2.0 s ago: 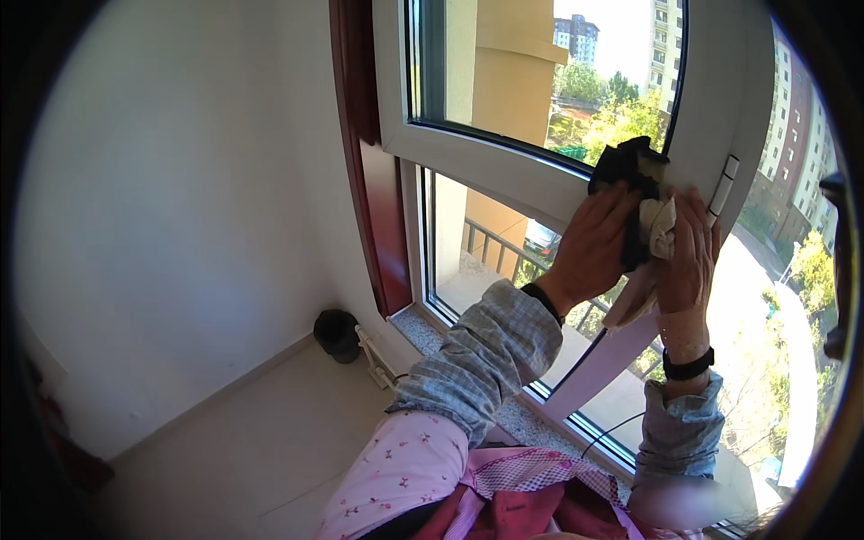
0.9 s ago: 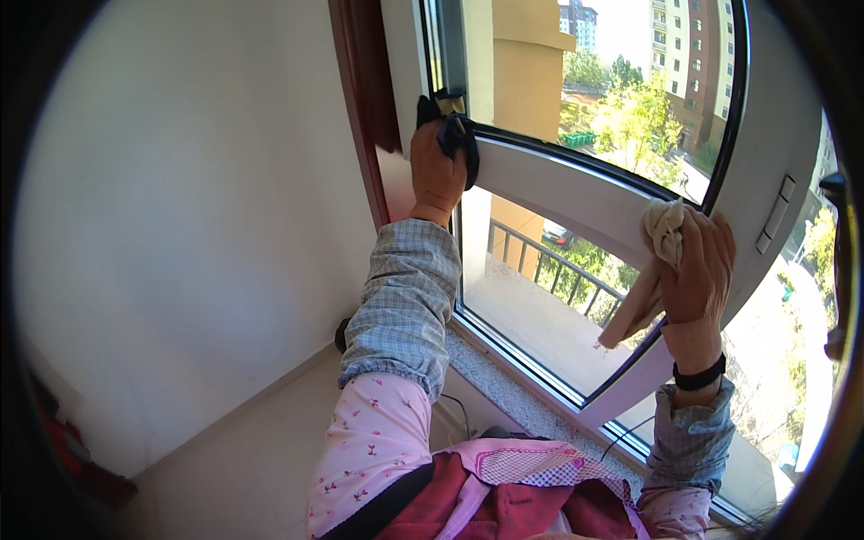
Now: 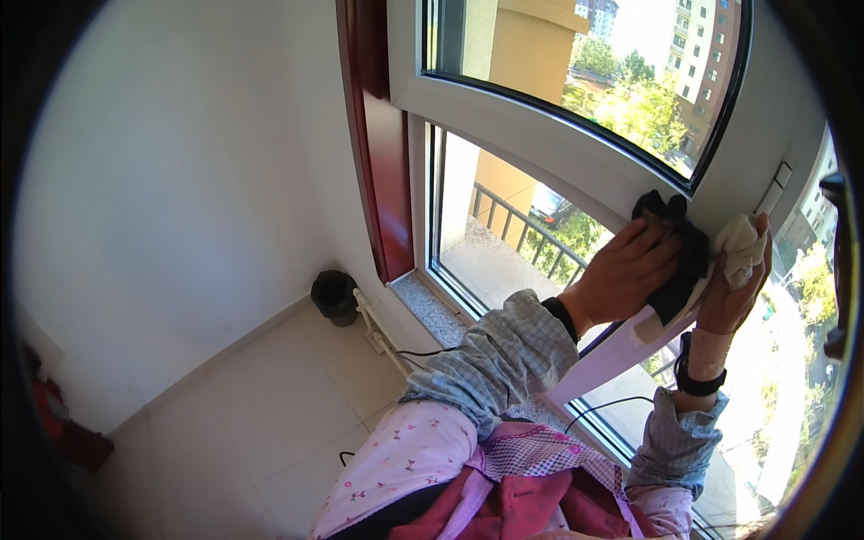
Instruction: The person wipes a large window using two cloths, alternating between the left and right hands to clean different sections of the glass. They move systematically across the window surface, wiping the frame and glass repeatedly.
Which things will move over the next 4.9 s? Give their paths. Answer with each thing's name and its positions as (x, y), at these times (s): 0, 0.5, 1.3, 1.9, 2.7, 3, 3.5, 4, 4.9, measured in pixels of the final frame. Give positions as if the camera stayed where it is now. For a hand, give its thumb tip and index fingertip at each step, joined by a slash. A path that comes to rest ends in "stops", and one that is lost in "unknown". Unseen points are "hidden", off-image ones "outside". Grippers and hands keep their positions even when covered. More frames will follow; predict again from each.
dark navy cloth with yellow patch: (675, 247) (621, 186) (596, 163) (658, 90) outside outside (393, 46) hidden outside
beige cloth: (736, 252) (730, 250) (732, 258) (720, 259) (708, 259) (704, 261) (774, 318) (762, 454) (791, 419)
left hand: (659, 284)/(672, 263) (609, 244)/(625, 218) (575, 210)/(597, 185) (632, 157)/(663, 109) (654, 27)/outside outside outside unknown
right hand: (723, 244)/(761, 221) (720, 244)/(745, 221) (718, 252)/(745, 230) (715, 252)/(740, 229) (712, 254)/(731, 231) (702, 260)/(725, 234) (769, 312)/(802, 292) (744, 462)/(777, 413) (762, 391)/(758, 347)

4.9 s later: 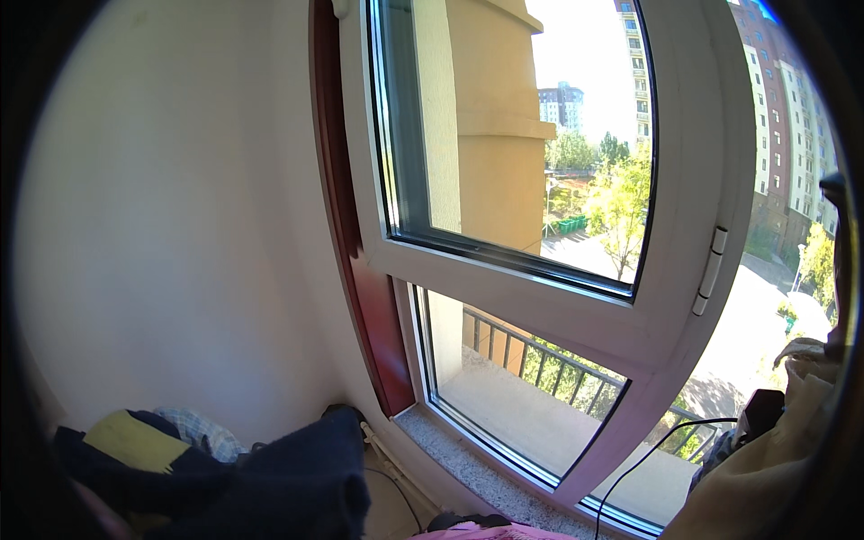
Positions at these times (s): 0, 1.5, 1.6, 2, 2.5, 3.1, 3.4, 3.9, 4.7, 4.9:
dark navy cloth with yellow patch: (243, 486) (556, 227) (612, 256) (436, 169) (590, 91) (602, 41) (614, 132) (535, 257) (456, 512) (440, 483)
beige cloth: (783, 452) (617, 384) (616, 384) (617, 385) (620, 386) (619, 388) (617, 387) (615, 381) (462, 457) (430, 439)
left hand: outside (545, 269)/(554, 240) (581, 295)/(599, 265) (443, 197)/(427, 157) (555, 126)/(578, 68) (596, 68)/(596, 19) (595, 173)/(602, 118) (526, 291)/(534, 261) (470, 470)/(471, 454) (429, 444)/(440, 443)
right hand: (737, 447)/(731, 407) (616, 387)/(626, 364) (616, 387)/(627, 363) (616, 390)/(628, 367) (619, 394)/(629, 370) (624, 396)/(630, 371) (624, 395)/(629, 369) (617, 382)/(627, 360) (454, 458)/(461, 434) (441, 472)/(448, 435)

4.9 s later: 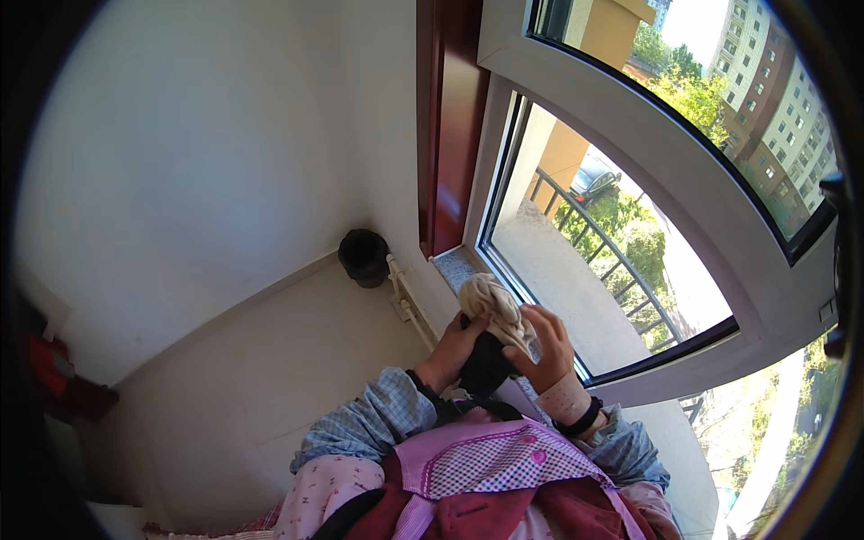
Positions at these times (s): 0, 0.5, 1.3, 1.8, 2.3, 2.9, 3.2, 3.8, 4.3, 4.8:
dark navy cloth with yellow patch: (486, 359) (565, 293) (564, 192) (517, 160) (550, 277) (604, 336) (777, 407) (832, 327) (803, 335) hidden
beige cloth: (491, 305) (477, 273) (434, 298) (410, 311) (425, 326) (463, 375) (491, 384) (483, 401) (666, 355) hidden
left hand: (485, 310)/(493, 308) (462, 278)/(482, 277) (422, 291)/(440, 290) (393, 302)/(411, 302) (409, 316)/(425, 318) (451, 365)/(465, 366) (473, 354)/(493, 354) (475, 391)/(486, 382) (664, 370)/(662, 335) unknown
right hand: (502, 353)/(520, 308) (588, 313)/(585, 292) (574, 224)/(567, 203) (522, 185)/(519, 169) (555, 305)/(555, 294) (609, 357)/(603, 343) (757, 440)/(789, 429) (818, 368)/(834, 337) (798, 365)/(806, 341) (803, 366)/(805, 350)

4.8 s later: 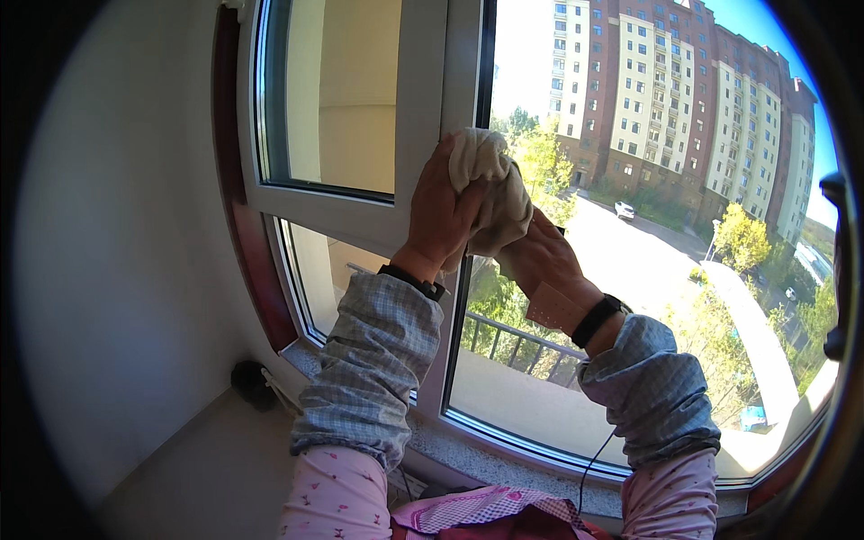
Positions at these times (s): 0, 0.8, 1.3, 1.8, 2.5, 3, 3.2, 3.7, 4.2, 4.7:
dark navy cloth with yellow patch: (496, 157) (501, 38) (516, 0) (771, 69) outside (827, 188) (815, 156) (528, 81) (795, 247) (768, 147)
left hand: (482, 181)/(458, 138) (480, 179)/(455, 142) (474, 177)/(448, 138) (476, 178)/(463, 152) (476, 172)/(456, 145) (479, 184)/(452, 148) (471, 179)/(457, 153) (482, 180)/(461, 158) (459, 170)/(455, 154) (478, 189)/(453, 145)
right hand: (502, 246)/(484, 236) (533, 57)/(512, 28) (547, 25)/outside (761, 73)/(766, 52) (570, 10)/outside (817, 193)/(825, 172) (809, 164)/(817, 141) (555, 112)/(539, 80) (784, 257)/(802, 230) (766, 177)/(775, 141)

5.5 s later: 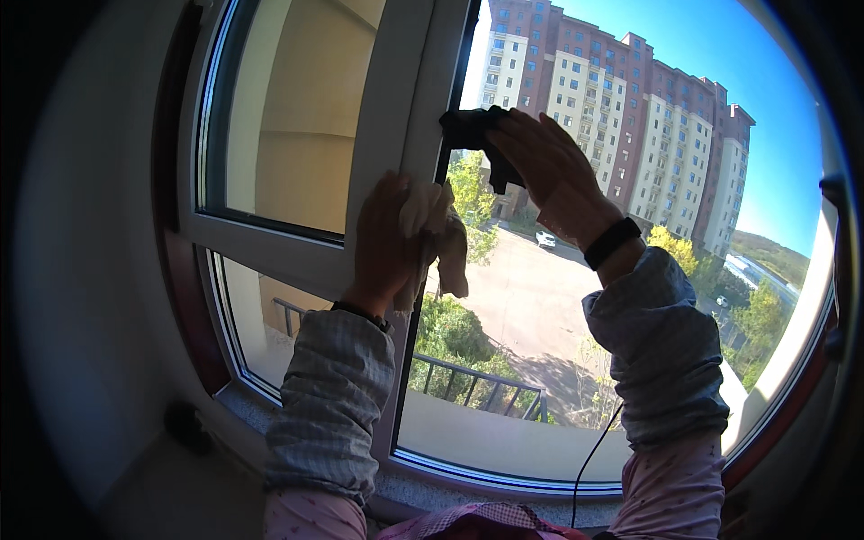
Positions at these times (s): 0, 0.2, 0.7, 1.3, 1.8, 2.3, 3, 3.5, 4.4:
dark navy cloth with yellow patch: (483, 139) (530, 77) (440, 292) (480, 220) (464, 406) (502, 435) (494, 440) (503, 441) (503, 442)
beige cloth: (432, 229) (433, 228) (359, 277) (373, 425) (406, 374) (475, 329) (483, 234) (509, 81) (663, 186)
left hand: (428, 219)/(410, 184) (437, 222)/(419, 183) (347, 268)/(344, 259) (368, 417)/(363, 405) (398, 375)/(377, 349) (489, 340)/(475, 301) (494, 257)/(473, 208) (534, 105)/(512, 69) (681, 209)/(687, 176)
right hand: (525, 165)/(496, 133) (558, 117)/(548, 79) (470, 322)/(451, 300) (514, 255)/(497, 221) (495, 426)/(477, 408) (519, 455)/(518, 438) (515, 459)/(512, 442) (522, 461)/(519, 443) (515, 465)/(519, 446)

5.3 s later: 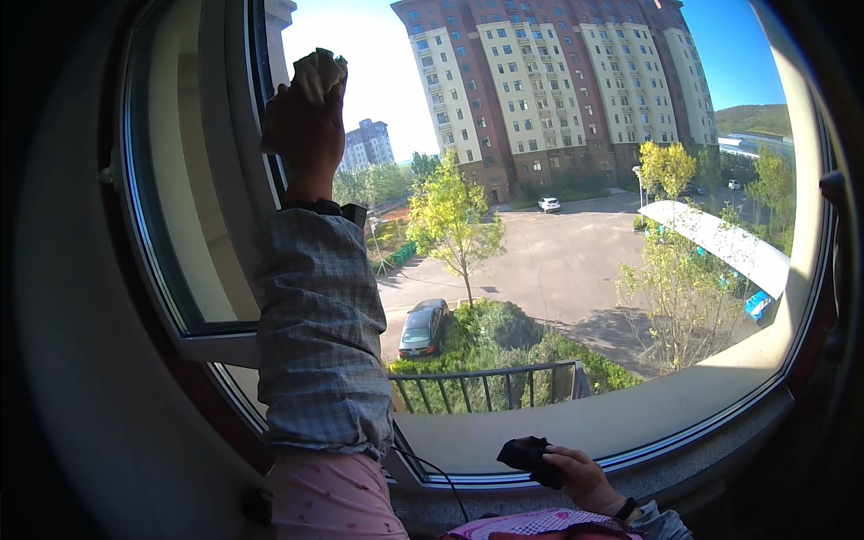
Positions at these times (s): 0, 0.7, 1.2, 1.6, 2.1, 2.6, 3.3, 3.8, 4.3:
dark navy cloth with yellow patch: (531, 459) (533, 483) (539, 497) (526, 503) (527, 501) (599, 488) (633, 489) (607, 495) (614, 497)
beige cloth: (316, 81) (434, 175) (432, 401) (413, 333) (505, 413) (393, 336) (440, 446) (429, 422) (450, 482)
left hand: (341, 85)/(307, 87) (474, 192)/(443, 151) (454, 402)/(414, 386) (434, 343)/(392, 314) (517, 413)/(514, 391) (424, 337)/(369, 334) (449, 432)/(426, 441) (448, 415)/(401, 425) (455, 472)/(450, 477)
right hand: (551, 480)/(544, 459) (562, 501)/(549, 483) (574, 509)/(554, 494) (562, 515)/(541, 501) (562, 513)/(542, 498) (635, 491)/(615, 481) (664, 484)/(644, 480) (640, 489)/(617, 486) (652, 494)/(626, 489)

